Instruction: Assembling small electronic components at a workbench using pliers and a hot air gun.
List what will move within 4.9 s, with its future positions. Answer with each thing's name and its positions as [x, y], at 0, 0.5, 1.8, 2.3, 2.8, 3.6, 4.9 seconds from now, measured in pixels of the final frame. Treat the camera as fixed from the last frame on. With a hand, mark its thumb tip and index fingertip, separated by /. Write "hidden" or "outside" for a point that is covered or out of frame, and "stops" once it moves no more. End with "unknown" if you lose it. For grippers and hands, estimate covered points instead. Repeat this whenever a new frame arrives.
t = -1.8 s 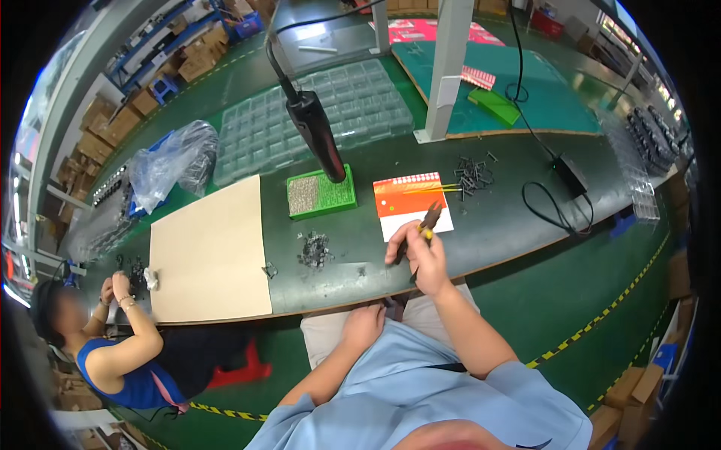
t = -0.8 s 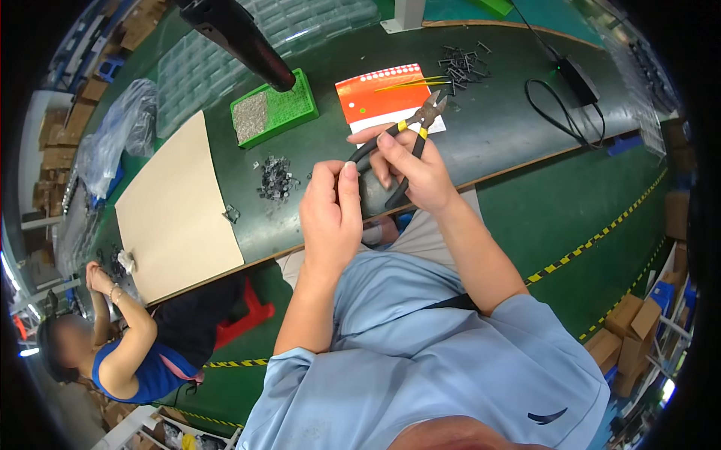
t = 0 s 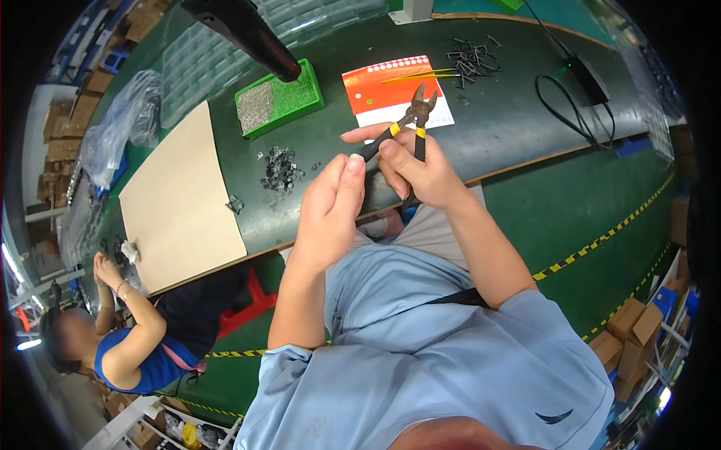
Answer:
black and yellow cutting pliers: [410, 121] [406, 124] [414, 125] [408, 129] [418, 122] [398, 167] [410, 175]
small black plastic sprue: [234, 205] [234, 205] [234, 205] [236, 206] [278, 211] [342, 210] [363, 216]
left hand: [353, 158]/[353, 194] [351, 160]/[355, 198] [293, 181]/[281, 170] [243, 208]/[236, 198] [276, 207]/[278, 193] [353, 220]/[344, 202] [353, 206]/[365, 223]
right hand: [381, 138]/[350, 136] [370, 153]/[341, 153] [396, 141]/[380, 160] [392, 135]/[376, 156] [412, 118]/[388, 136] [376, 187]/[376, 185] [391, 192]/[391, 195]

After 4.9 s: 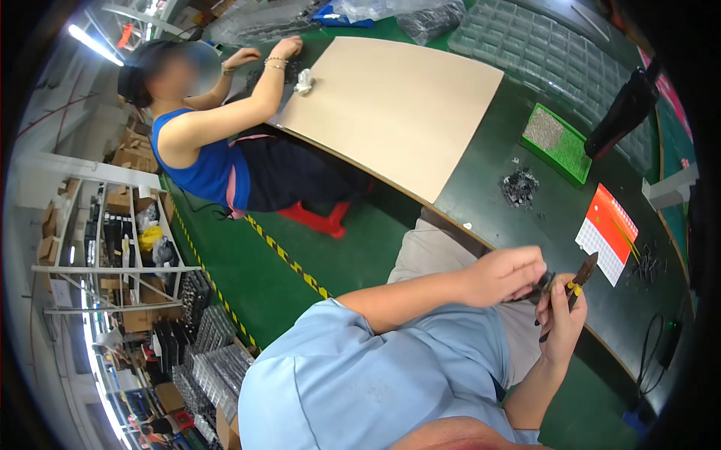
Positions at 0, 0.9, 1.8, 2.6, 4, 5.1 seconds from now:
black and yellow cutting pliers: [575, 287] [538, 287] [546, 294] [546, 295] [538, 300] [591, 260]
small black plastic sprue: [544, 282] [528, 276] [530, 285] [530, 284] [530, 276] [609, 249]
left hand: [541, 268]/[530, 284] [523, 250]/[515, 272] [528, 260]/[520, 282] [532, 258]/[517, 276] [531, 254]/[520, 269] [543, 230]/[532, 243]
right hand: [557, 283]/[551, 283] [525, 292]/[535, 265] [536, 296]/[549, 256] [535, 298]/[547, 260] [527, 301]/[535, 268] [580, 255]/[588, 248]

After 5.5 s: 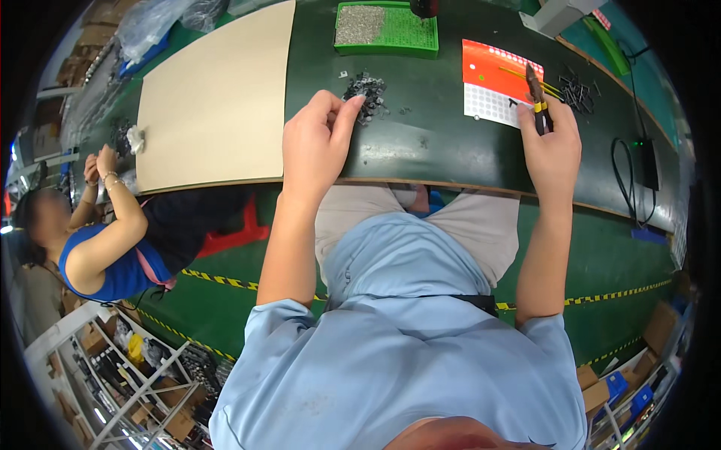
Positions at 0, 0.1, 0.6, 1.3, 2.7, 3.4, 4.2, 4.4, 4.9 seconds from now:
black and yellow cutting pliers: [540, 105] [529, 104] [574, 100] [559, 122] [551, 122] stops
bunch of small black plastic parts: [365, 93] [365, 93] [365, 93] [365, 93] [365, 93] [365, 93] [358, 110] [358, 114] [356, 116]
left hand: [356, 101]/[340, 118] [348, 94]/[333, 112] [383, 106]/[379, 79] [369, 99]/[368, 78] [365, 152]/[420, 168] [365, 154]/[416, 168] [373, 160]/[421, 174] [375, 161]/[423, 176] [369, 161]/[407, 165]
right hand: [522, 107]/[534, 98] [519, 108]/[531, 100] [555, 98]/[563, 102] [545, 126]/[563, 120] [365, 124]/[372, 162] [381, 103]/[393, 151] [344, 64]/[389, 114] [367, 73]/[406, 133] [388, 168]/[410, 214]

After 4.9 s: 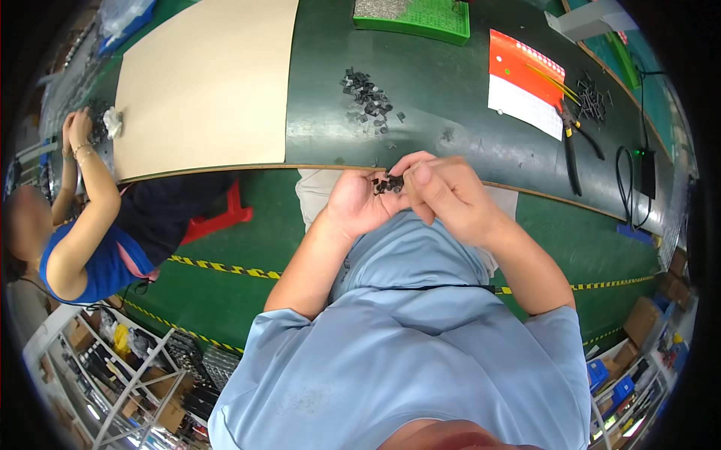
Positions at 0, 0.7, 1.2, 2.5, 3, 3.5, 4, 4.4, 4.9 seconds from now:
bunch of small black plastic parts: [367, 97] [372, 110] [381, 176] [362, 191] [224, 165] [328, 216] [147, 155] [114, 147] hidden
left hand: [378, 146]/[420, 153] [374, 139]/[425, 155] [354, 135]/[400, 145] [359, 168]/[373, 181] [214, 129]/[214, 157] [339, 181]/[333, 214] [125, 140]/[127, 151] [97, 145]/[97, 144] [89, 108]/[98, 118]
right hand: [419, 162]/[429, 210] [353, 59]/[402, 116] [408, 122]/[421, 194] [421, 66]/[433, 139] [415, 92]/[421, 143] [391, 131]/[393, 122] [401, 125]/[405, 121] [410, 127]/[413, 125] [424, 128]/[423, 124]

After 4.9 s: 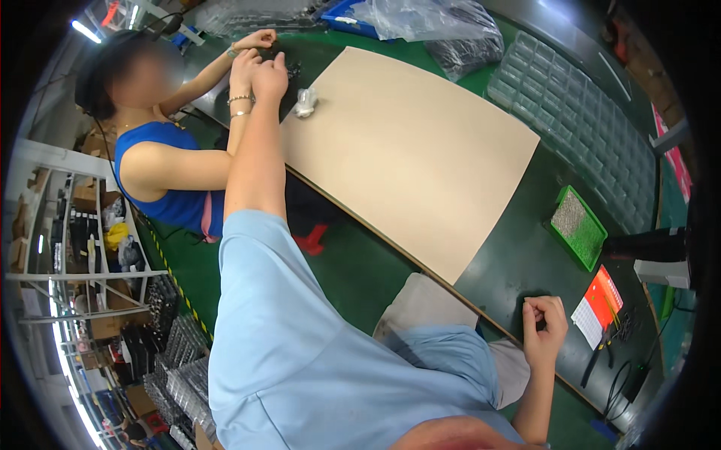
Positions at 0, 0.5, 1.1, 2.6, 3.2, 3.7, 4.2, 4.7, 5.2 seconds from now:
black corded electric screwdriver: [648, 245] [648, 245] [648, 245] [648, 245] [665, 238] [669, 241] [670, 243] [662, 239] [654, 232]
left hand: [280, 53]/[278, 69] [301, 61]/[296, 65] [415, 111]/[416, 85] [565, 243]/[586, 181] [569, 232]/[574, 188] [569, 222]/[571, 185] [567, 220]/[568, 185] [574, 224]/[576, 188] [574, 223]/[576, 189]
right hand: [528, 306]/[530, 304] [532, 305]/[533, 304] [531, 299]/[532, 299] [613, 245]/[639, 229] [686, 242]/[656, 190] [678, 241]/[656, 197] [676, 246]/[655, 193] stops

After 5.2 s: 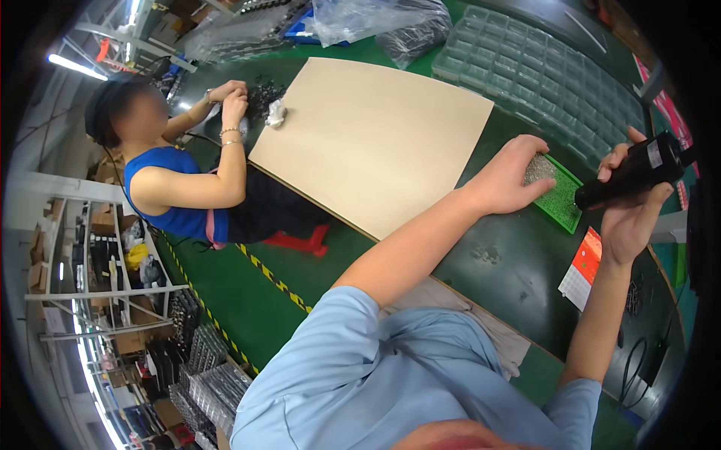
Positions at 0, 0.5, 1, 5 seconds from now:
black corded electric screwdriver: [633, 171] [629, 174] [615, 163] [631, 201]
left hand: [548, 186]/[544, 149] [550, 187]/[547, 150] [545, 191]/[541, 147] [544, 221]/[552, 154]
right hand: [670, 188]/[626, 128] [665, 189]/[624, 132] [670, 200]/[642, 144] unknown

